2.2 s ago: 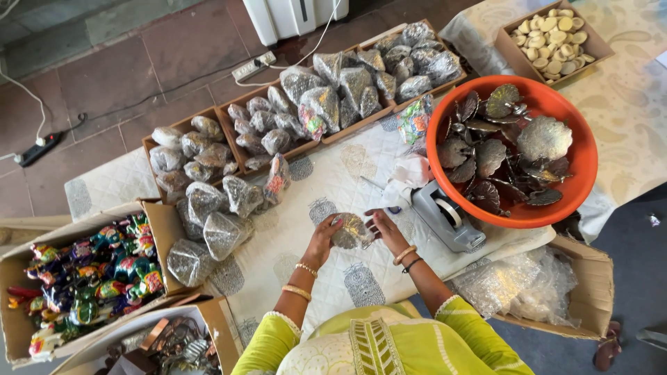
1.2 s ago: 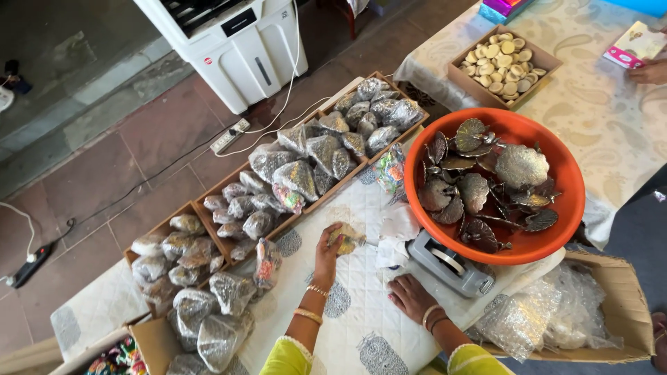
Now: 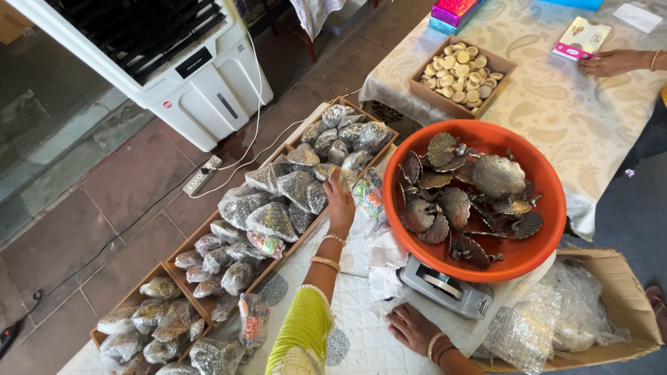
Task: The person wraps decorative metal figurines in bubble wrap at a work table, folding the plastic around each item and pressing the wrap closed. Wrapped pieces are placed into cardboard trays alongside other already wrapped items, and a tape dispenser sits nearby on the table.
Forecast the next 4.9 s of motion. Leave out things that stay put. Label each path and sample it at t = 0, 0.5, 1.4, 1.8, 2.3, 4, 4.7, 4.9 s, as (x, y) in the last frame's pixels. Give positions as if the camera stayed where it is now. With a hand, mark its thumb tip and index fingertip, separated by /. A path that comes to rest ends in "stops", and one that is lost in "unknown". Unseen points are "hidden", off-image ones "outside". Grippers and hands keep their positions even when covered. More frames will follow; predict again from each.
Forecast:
bubble-wrapped golden figurine: (333, 175) (343, 179) (344, 180) (333, 155) (330, 152) (323, 164) stops
left hand: (347, 195)/(337, 167) (351, 187)/(332, 167) (354, 195)/(335, 172) (344, 168)/(325, 144) (336, 163)/(314, 143) outside outside outside
right hand: (390, 331)/(389, 318) (391, 330)/(391, 319) (390, 329)/(391, 320) (390, 329)/(390, 319) (390, 329)/(390, 319) (528, 347)/(551, 340) (573, 330)/(576, 326) (558, 326)/(582, 318)

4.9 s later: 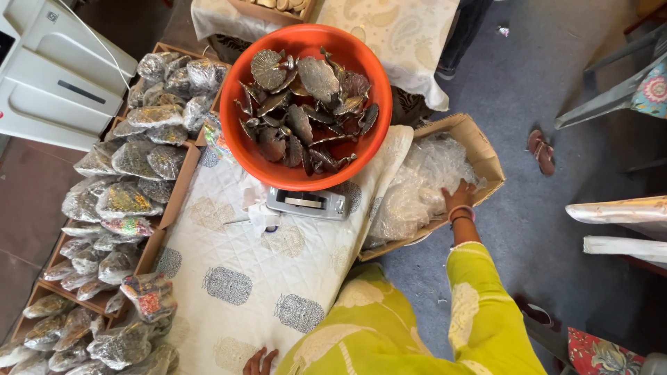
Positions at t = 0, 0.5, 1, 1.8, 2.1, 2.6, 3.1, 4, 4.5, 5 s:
clear bubble wrap sheet: (429, 198) (451, 188) (412, 204) (372, 229) (362, 240) (355, 259) (288, 274) (267, 283) (260, 295) (259, 282)
left hand: (277, 354)/(275, 344) (279, 359)/(277, 345) (302, 295)/(303, 286) (333, 260)/(344, 249) (316, 268)/(325, 262) (316, 295)/(325, 294) (228, 307)/(237, 306) (224, 327)/(226, 315) (222, 346)/(222, 334) (220, 333)/(215, 322)
right hand: (441, 190)/(460, 177) (487, 175)/(486, 172) (425, 197)/(432, 200) (406, 211)/(399, 209) (414, 200)/(405, 194) (382, 203)/(404, 195) (416, 182)/(430, 179) (405, 190)/(406, 181) (377, 192)/(394, 168) (420, 192)/(431, 189)

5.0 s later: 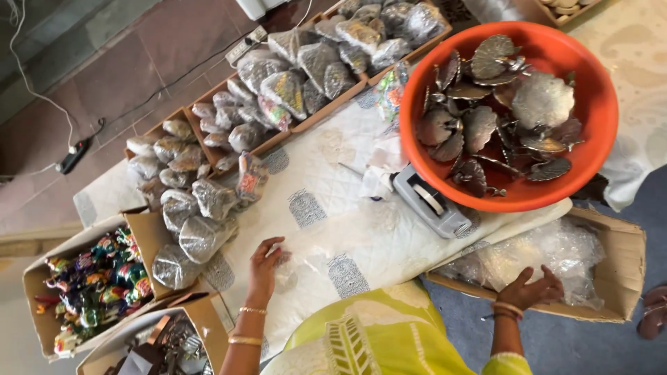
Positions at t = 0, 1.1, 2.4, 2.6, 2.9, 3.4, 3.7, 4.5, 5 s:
clear bubble wrap sheet: (333, 234) (326, 219) (343, 222) (347, 231) (347, 236) (343, 238) (348, 235) (340, 238) (343, 221)
left hand: (280, 252)/(282, 241) (324, 241)/(317, 219) (340, 245)/(333, 219) (331, 259)/(323, 226) (331, 256)/(324, 239) (322, 230)/(317, 204) (323, 221)/(319, 206) (313, 204)/(316, 201) (356, 245)/(349, 220)
right hand: (527, 263)/(540, 268) (356, 232)/(365, 219) (373, 210)/(380, 211) (387, 207)/(393, 205) (378, 208)/(383, 200) (358, 247)/(364, 230) (368, 236)/(377, 224) (367, 251)/(363, 221) (372, 246)/(367, 213)

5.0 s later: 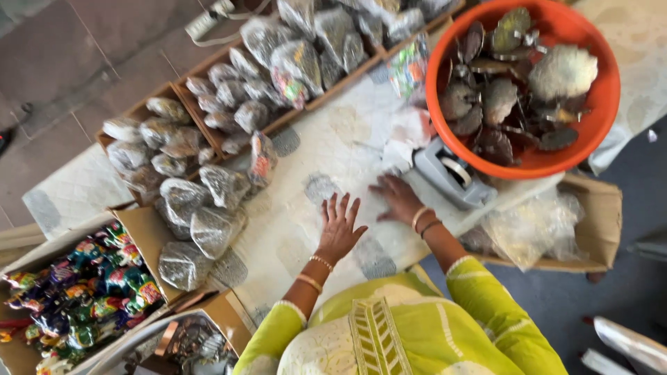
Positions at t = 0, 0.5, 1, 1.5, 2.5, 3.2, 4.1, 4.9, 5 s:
clear bubble wrap sheet: (346, 198) (352, 184) (344, 182) (344, 182) (343, 196) (345, 197) (328, 206) (338, 202) (337, 201)
left hand: (362, 221)/(352, 196) (348, 209)/(334, 180) (348, 209)/(337, 181) (351, 217)/(348, 183) (345, 211)/(347, 189) (345, 211)/(347, 189) (308, 229)/(295, 211) (336, 227)/(327, 200) (335, 227)/(326, 200)
right hand: (379, 220)/(370, 188) (399, 211)/(410, 194) (414, 198)/(418, 195) (412, 203)/(416, 194) (351, 262)/(350, 254) (341, 277)/(334, 273) (357, 206)/(360, 176) (394, 217)/(393, 194) (418, 224)/(414, 210)

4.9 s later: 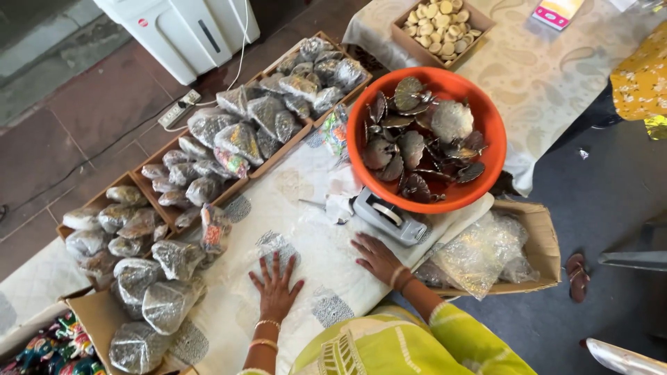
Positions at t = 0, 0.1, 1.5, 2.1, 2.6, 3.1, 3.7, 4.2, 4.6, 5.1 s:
metal leaf-dish figurine: (450, 121) (450, 121) (369, 189) (288, 257) (293, 260) (295, 268) (298, 268) (290, 273) (301, 248) (291, 260)
white wiping cloth: (341, 198) (341, 198) (341, 198) (341, 198) (332, 179) (270, 240) (293, 234) (298, 250) (296, 263) (318, 245)
left hand: (304, 279)/(292, 254) (303, 279)/(292, 254) (297, 298)/(293, 281) (290, 307)/(291, 294) (291, 311)/(292, 301) (286, 279)/(279, 273) (285, 278)/(281, 269) (286, 279)/(286, 273) stops
right hand: (356, 262)/(352, 241) (377, 266)/(373, 253) (385, 187)/(380, 189) (306, 277)/(293, 272) (324, 198)/(318, 181) (287, 259)/(281, 262) (301, 227)/(295, 223) (305, 275)/(297, 272) (315, 290)/(294, 285) (325, 264)/(312, 253)

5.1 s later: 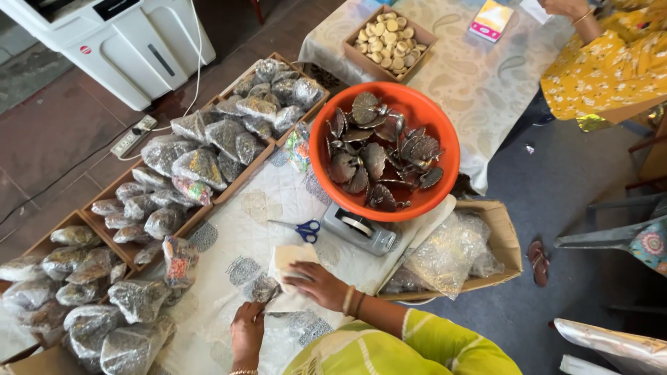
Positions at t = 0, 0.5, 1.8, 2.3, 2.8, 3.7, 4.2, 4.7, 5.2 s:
metal leaf-dish figurine: (266, 291) (272, 297) (274, 288) (277, 288) (285, 254) (274, 276) stops
white wiping cloth: (292, 273) (287, 279) (292, 192) stops
left hand: (263, 310)/(262, 305) (262, 311)/(261, 307) (287, 332)/(250, 311) (283, 332)/(246, 310) (276, 333)/(247, 308) (274, 335)/(246, 307) (274, 338)/(245, 308) (275, 346)/(267, 328) (228, 299)/(211, 297)
right hand: (301, 291)/(286, 282) (298, 290)/(287, 281) (293, 270)/(284, 258) (303, 296)/(292, 275) (309, 278)/(307, 266) (289, 298)/(280, 272) (292, 294)/(282, 274) (293, 297)/(280, 270) (295, 299)/(283, 275)

